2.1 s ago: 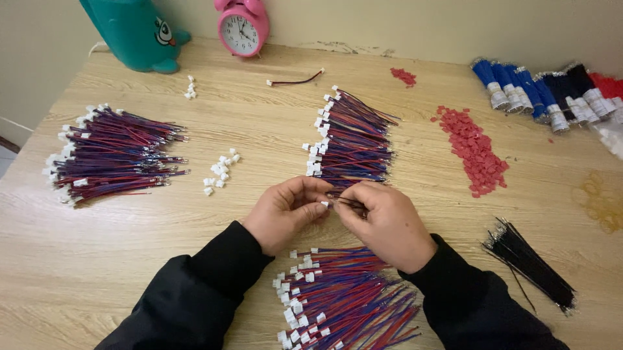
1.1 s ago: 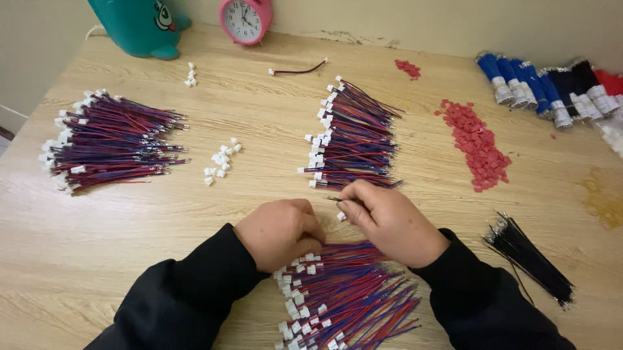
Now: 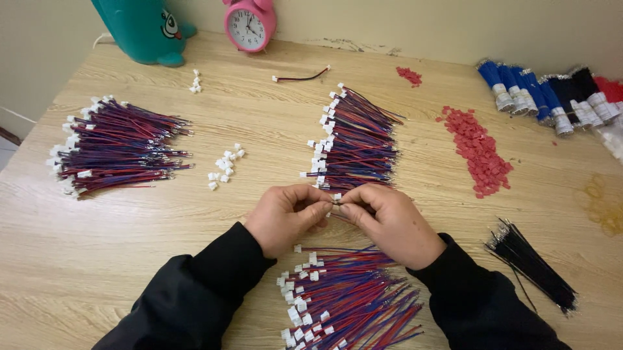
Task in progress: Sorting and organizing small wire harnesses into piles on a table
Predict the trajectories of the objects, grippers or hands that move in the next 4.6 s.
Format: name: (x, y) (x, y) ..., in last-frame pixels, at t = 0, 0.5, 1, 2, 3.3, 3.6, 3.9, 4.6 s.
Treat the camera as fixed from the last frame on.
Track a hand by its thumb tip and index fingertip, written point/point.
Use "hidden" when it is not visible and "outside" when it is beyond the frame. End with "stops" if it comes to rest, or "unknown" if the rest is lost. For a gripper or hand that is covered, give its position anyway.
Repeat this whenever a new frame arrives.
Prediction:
red and blue wire harness with white connector: (339, 216) (338, 206) (340, 206) (356, 204) hidden hidden hidden hidden
small bunch of black wires: (346, 204) (360, 205) (362, 207) (374, 171) (357, 208) stops
left hand: (329, 208)/(331, 201) (324, 199)/(330, 194) (326, 200)/(330, 193) (324, 198)/(325, 173) (324, 210)/(327, 192) (324, 209)/(325, 191) (326, 210)/(326, 192) (331, 212)/(332, 192)
right hand: (345, 205)/(339, 205) (346, 208)/(345, 208) (346, 210)/(346, 210) (375, 173)/(371, 169) (346, 206)/(345, 210) (348, 206)/(344, 208) (348, 205)/(345, 208) (341, 205)/(341, 209)

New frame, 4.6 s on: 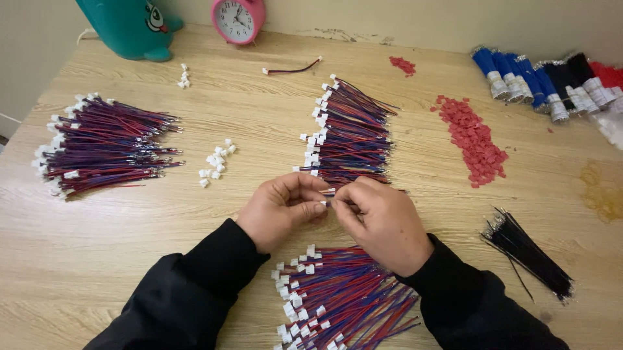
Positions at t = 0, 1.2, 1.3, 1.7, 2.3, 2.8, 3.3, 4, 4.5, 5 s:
red and blue wire harness with white connector: hidden hidden hidden hidden hidden hidden hidden (345, 250) (341, 195) (337, 193)
small bunch of black wires: hidden hidden hidden (527, 247) (552, 229) (544, 237) (352, 211) (342, 204) (355, 189) (358, 186)
left hand: (325, 207)/(327, 187) (312, 197)/(323, 188) (312, 197)/(322, 187) (312, 198)/(319, 188) (305, 196)/(319, 184) (333, 198)/(338, 174) (318, 207)/(325, 183) (314, 249)/(317, 236) (329, 198)/(333, 186) (329, 192)/(329, 181)
right hand: (334, 200)/(334, 204) (509, 264)/(541, 241) (502, 262)/(531, 237) (524, 246)/(533, 253) (564, 241)/(566, 240) (548, 245)/(540, 250) (354, 217)/(346, 212) (341, 209)/(337, 213) (347, 196)/(345, 194) (344, 190)/(341, 188)

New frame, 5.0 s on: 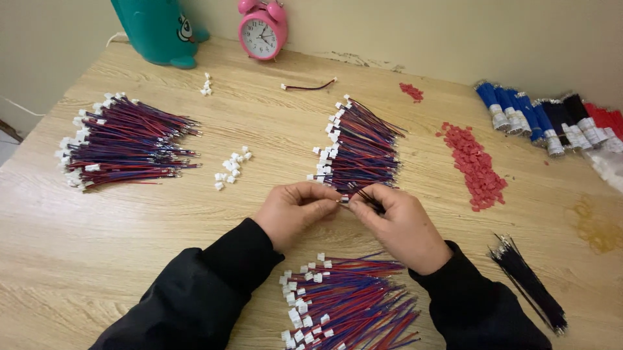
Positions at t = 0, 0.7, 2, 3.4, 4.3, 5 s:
red and blue wire harness with white connector: (347, 206) (347, 204) (357, 199) hidden hidden hidden
red and blue wire harness with white connector: hidden hidden hidden (354, 245) (351, 227) (345, 211)
small bunch of black wires: (368, 200) (370, 202) (379, 182) (360, 218) (365, 213) (368, 207)
left hand: (338, 204)/(338, 194) (335, 207)/(336, 186) (329, 196)/(331, 178) (327, 232)/(327, 225) (337, 215)/(339, 207) (328, 206)/(335, 192)
right hand: (355, 204)/(351, 201) (354, 203)/(352, 205) (378, 180)/(372, 179) (359, 220)/(353, 226) (354, 213)/(349, 215) (356, 209)/(352, 209)

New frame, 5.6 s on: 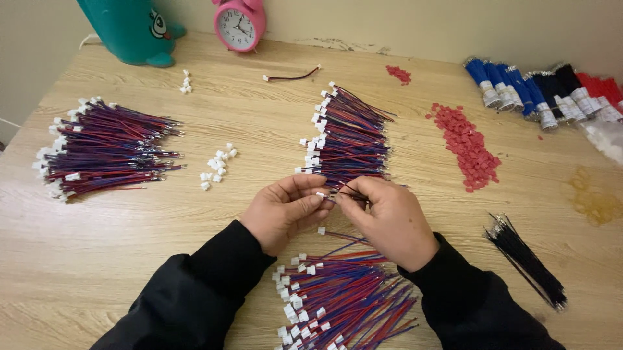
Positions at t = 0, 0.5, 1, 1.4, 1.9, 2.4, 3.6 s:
red and blue wire harness with white connector: (335, 199) (335, 200) (336, 199) (335, 199) (348, 197) hidden hidden
red and blue wire harness with white connector: (350, 237) (350, 237) (350, 237) (350, 237) (350, 237) (348, 223) (340, 210)
small bunch of black wires: (355, 194) (355, 195) (354, 195) (350, 198) (373, 174) (346, 203) (359, 202)
left hand: (321, 200)/(323, 182) (321, 199)/(323, 183) (322, 198)/(324, 182) (325, 200)/(327, 184) (323, 229)/(333, 201) (326, 221)/(330, 211) (329, 203)/(334, 200)
right hand: (340, 195)/(343, 201) (341, 196)/(343, 199) (343, 196)/(343, 200) (337, 197)/(335, 201) (375, 178)/(364, 175) (350, 201)/(346, 207) (341, 205)/(345, 208)

